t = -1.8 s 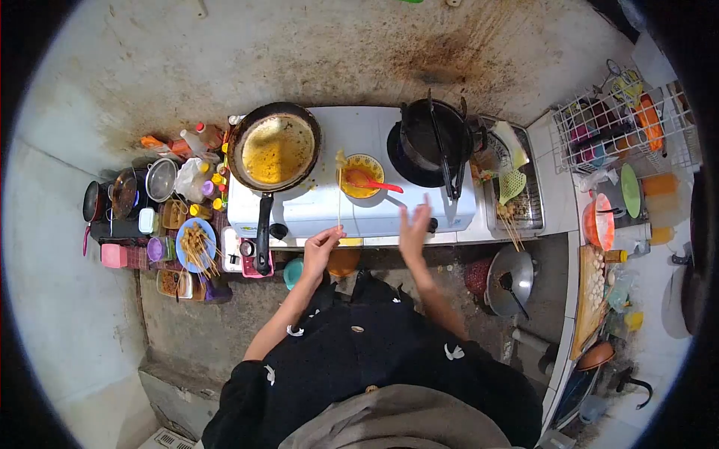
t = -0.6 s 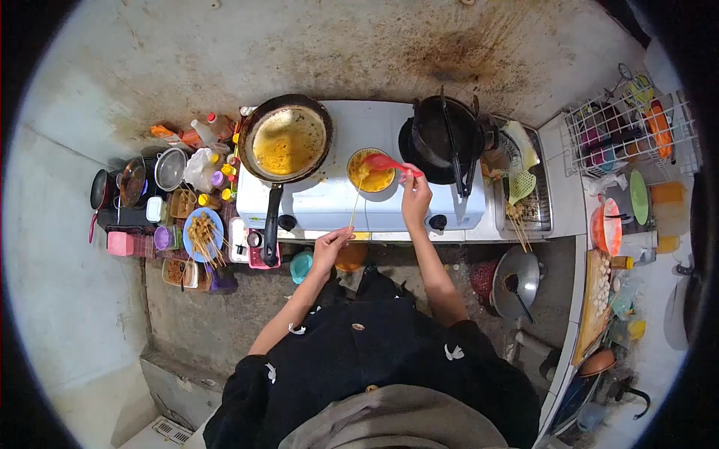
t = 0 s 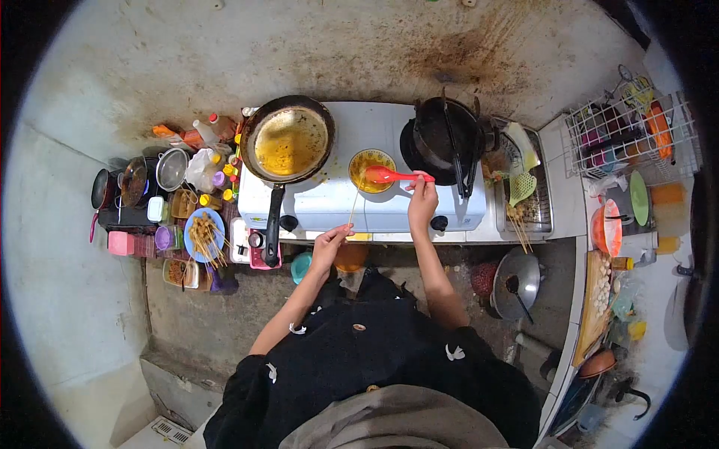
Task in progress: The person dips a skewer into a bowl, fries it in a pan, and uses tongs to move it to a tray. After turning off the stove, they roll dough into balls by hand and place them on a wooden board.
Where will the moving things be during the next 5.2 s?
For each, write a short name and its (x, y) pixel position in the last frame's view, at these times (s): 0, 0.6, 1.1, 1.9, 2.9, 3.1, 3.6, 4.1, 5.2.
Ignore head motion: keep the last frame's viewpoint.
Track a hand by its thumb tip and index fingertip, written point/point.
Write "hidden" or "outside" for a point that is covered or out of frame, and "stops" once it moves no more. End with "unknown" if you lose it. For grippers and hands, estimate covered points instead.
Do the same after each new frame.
bamboo skewer with battered food: (357, 195) (355, 192) (360, 196) (359, 197) (294, 177) (293, 177) (291, 183) stops
red plastic spoon: (398, 176) (390, 176) (397, 171) (398, 173) (380, 183) stops
black and steel tongs: (462, 149) (462, 149) (462, 149) (462, 149) (462, 149) (462, 149) (464, 149) (377, 156) (307, 152)
left hand: (346, 229)/(351, 226) (340, 229)/(348, 229) (344, 230)/(351, 229) (342, 228)/(350, 226) (302, 202)/(309, 198) (300, 203)/(304, 197) (295, 212)/(313, 211) (289, 267)/(298, 262) (268, 256)/(268, 246)
right hand: (419, 176)/(414, 174) (403, 178)/(400, 172) (415, 176)/(412, 171) (420, 177)/(416, 171) (456, 194)/(472, 184) (459, 186)/(486, 175) (458, 182)/(482, 175) (400, 194)/(419, 180) (336, 170)/(354, 190)

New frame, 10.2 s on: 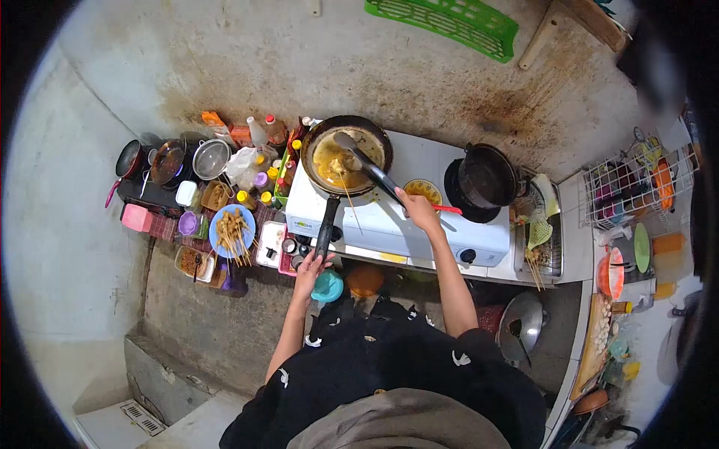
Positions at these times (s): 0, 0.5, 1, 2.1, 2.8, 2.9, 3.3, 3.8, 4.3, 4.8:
black and steel tongs: (372, 168) (370, 168) (372, 169) (372, 173) (370, 174) (369, 169) (372, 190) (388, 189) (384, 178) (388, 181)
left hand: (320, 255)/(324, 247) (320, 255)/(324, 246) (321, 256)/(324, 249) (321, 255)/(323, 248) (321, 256)/(324, 248) (323, 256)/(324, 248) (383, 241)/(386, 237) (400, 236)/(401, 235) (389, 223)/(393, 221) (393, 226)/(397, 223)
right hand: (398, 189)/(408, 211) (397, 190)/(407, 213) (396, 192)/(403, 215) (397, 193)/(407, 217) (397, 195)/(404, 217) (396, 197)/(403, 214) (385, 221)/(405, 211) (399, 244)/(417, 218) (471, 258)/(474, 263) (470, 258)/(464, 256)

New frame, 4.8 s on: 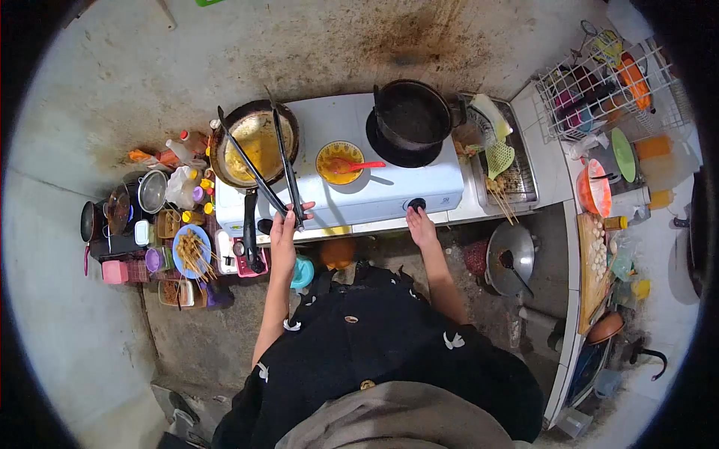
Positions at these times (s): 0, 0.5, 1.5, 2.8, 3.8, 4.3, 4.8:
black and steel tongs: (271, 166) (272, 167) (269, 179) (269, 157) (263, 155) stops
black stove knob: (417, 205) (417, 205) (418, 205) (402, 212) stops
left hand: (290, 212)/(298, 205) (288, 211)/(298, 204) (287, 219)/(296, 212) (255, 269)/(235, 257) (264, 271)/(247, 255) stops
right hand: (420, 207)/(414, 207) (418, 207)/(414, 208) (421, 204)/(412, 206) (292, 192)/(310, 186) (289, 174)/(307, 176) stops

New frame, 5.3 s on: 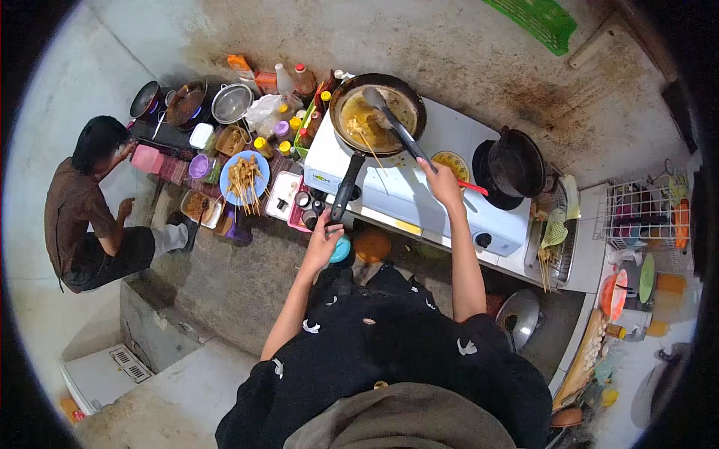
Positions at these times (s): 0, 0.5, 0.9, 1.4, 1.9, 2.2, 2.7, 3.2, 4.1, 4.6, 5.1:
black and steel tongs: (399, 128) (393, 134) (403, 134) (402, 136) (400, 137) (396, 134) (396, 133) (403, 128) (396, 135) (398, 131) (396, 145)
right hand: (418, 161)/(425, 167) (418, 167)/(424, 180) (422, 167)/(426, 176) (420, 167)/(425, 179) (418, 169)/(424, 178) (418, 167)/(423, 181) (418, 165)/(421, 172) (422, 163)/(425, 177) (419, 168)/(424, 182) (420, 165)/(424, 170) (410, 169)/(429, 161)

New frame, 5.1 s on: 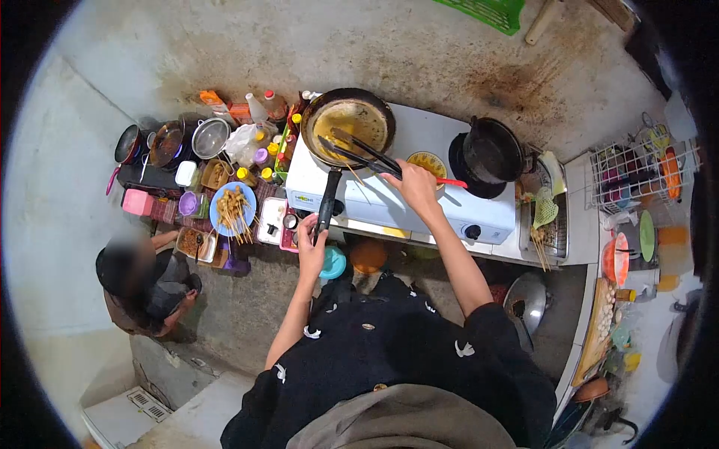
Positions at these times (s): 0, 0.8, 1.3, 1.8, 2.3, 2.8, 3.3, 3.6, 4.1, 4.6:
black and steel tongs: (366, 155) (384, 160) (383, 155) (377, 152) (370, 150) (367, 146) (367, 142) (369, 140) (370, 149) (371, 152)
left hand: (326, 232)/(316, 216) (315, 236)/(311, 219) (316, 241)/(312, 221) stops
right hand: (383, 176)/(401, 165) (397, 183)/(415, 187) (396, 183)/(410, 193) (394, 175)/(403, 183) (391, 173)/(404, 180) (390, 170)/(397, 182) (390, 170)/(400, 181) (391, 170)/(400, 181) (390, 176)/(401, 186) (394, 177)/(406, 189)

